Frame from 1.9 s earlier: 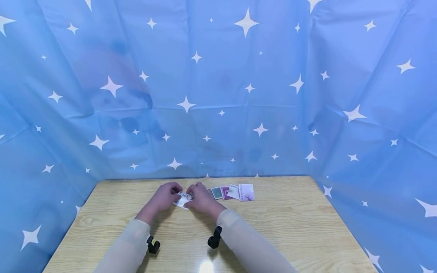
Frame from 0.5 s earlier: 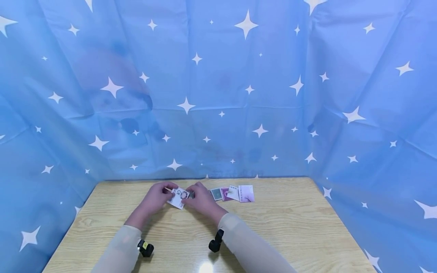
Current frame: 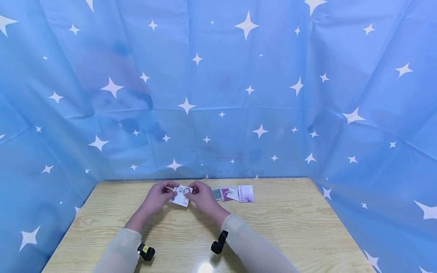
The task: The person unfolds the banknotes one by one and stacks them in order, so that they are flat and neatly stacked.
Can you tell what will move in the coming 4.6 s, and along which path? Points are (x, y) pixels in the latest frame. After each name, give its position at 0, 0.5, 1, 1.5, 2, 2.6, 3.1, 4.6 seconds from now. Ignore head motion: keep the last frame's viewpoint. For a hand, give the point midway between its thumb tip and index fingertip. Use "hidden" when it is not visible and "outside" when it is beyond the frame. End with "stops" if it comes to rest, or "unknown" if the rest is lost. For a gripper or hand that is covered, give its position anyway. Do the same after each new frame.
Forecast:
pale blue 10-yuan banknote: (181, 196) (191, 198) (202, 204) (214, 211) (218, 212) (217, 211) (213, 213) (216, 219)
left hand: (183, 190) (192, 194) (203, 201) (213, 208) (216, 213) (218, 215) (214, 208) (220, 209)
right hand: (191, 193) (200, 194) (211, 199) (222, 206) (226, 207) (226, 205) (225, 216) (226, 210)

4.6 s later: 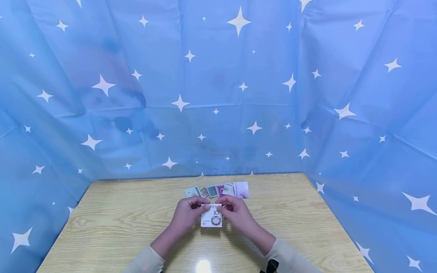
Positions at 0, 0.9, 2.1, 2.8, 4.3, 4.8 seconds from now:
left hand: (215, 206) (212, 204) (207, 204) (208, 208) (206, 212) (205, 213)
right hand: (221, 206) (223, 208) (231, 205) (231, 206) (229, 212) (229, 211)

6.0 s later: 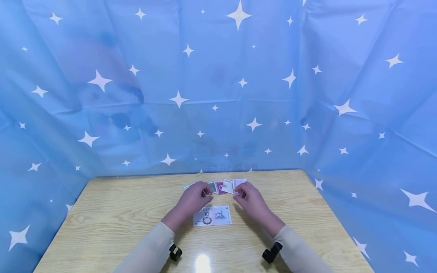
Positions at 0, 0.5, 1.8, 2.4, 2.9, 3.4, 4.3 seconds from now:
left hand: (217, 197) (234, 184) (241, 186) stops
right hand: (240, 195) (248, 183) (245, 188) (245, 188) (246, 188) (247, 187) (249, 181)

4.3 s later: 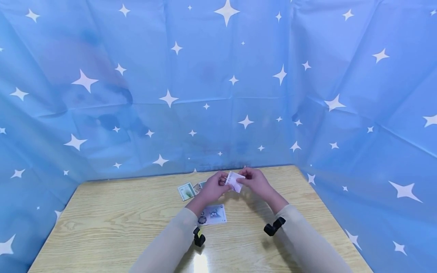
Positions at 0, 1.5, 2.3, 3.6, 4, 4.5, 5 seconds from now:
purple 5-yuan banknote: (235, 181) (219, 189) (212, 192) (210, 195) (212, 196) (206, 198) (208, 202)
left hand: (237, 182) (219, 186) (211, 191) (211, 189) (210, 191) (206, 193) (202, 195)
right hand: (243, 179) (229, 193) (224, 188) (222, 189) (225, 189) (227, 192) (229, 195)

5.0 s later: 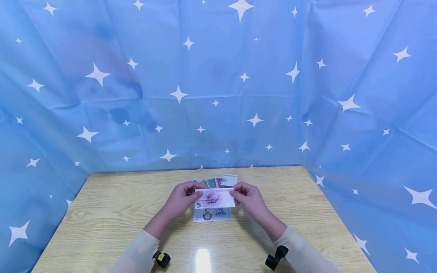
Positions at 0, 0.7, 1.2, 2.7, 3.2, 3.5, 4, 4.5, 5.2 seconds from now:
purple 5-yuan banknote: (214, 199) (213, 202) (213, 208) (212, 212) stops
left hand: (209, 192) (208, 196) (207, 201) (205, 206) (205, 207) (205, 207) (204, 205) (198, 197) (195, 186)
right hand: (236, 193) (234, 194) (232, 200) (230, 205) (229, 206) (229, 205) (230, 204) (225, 199) (203, 185)

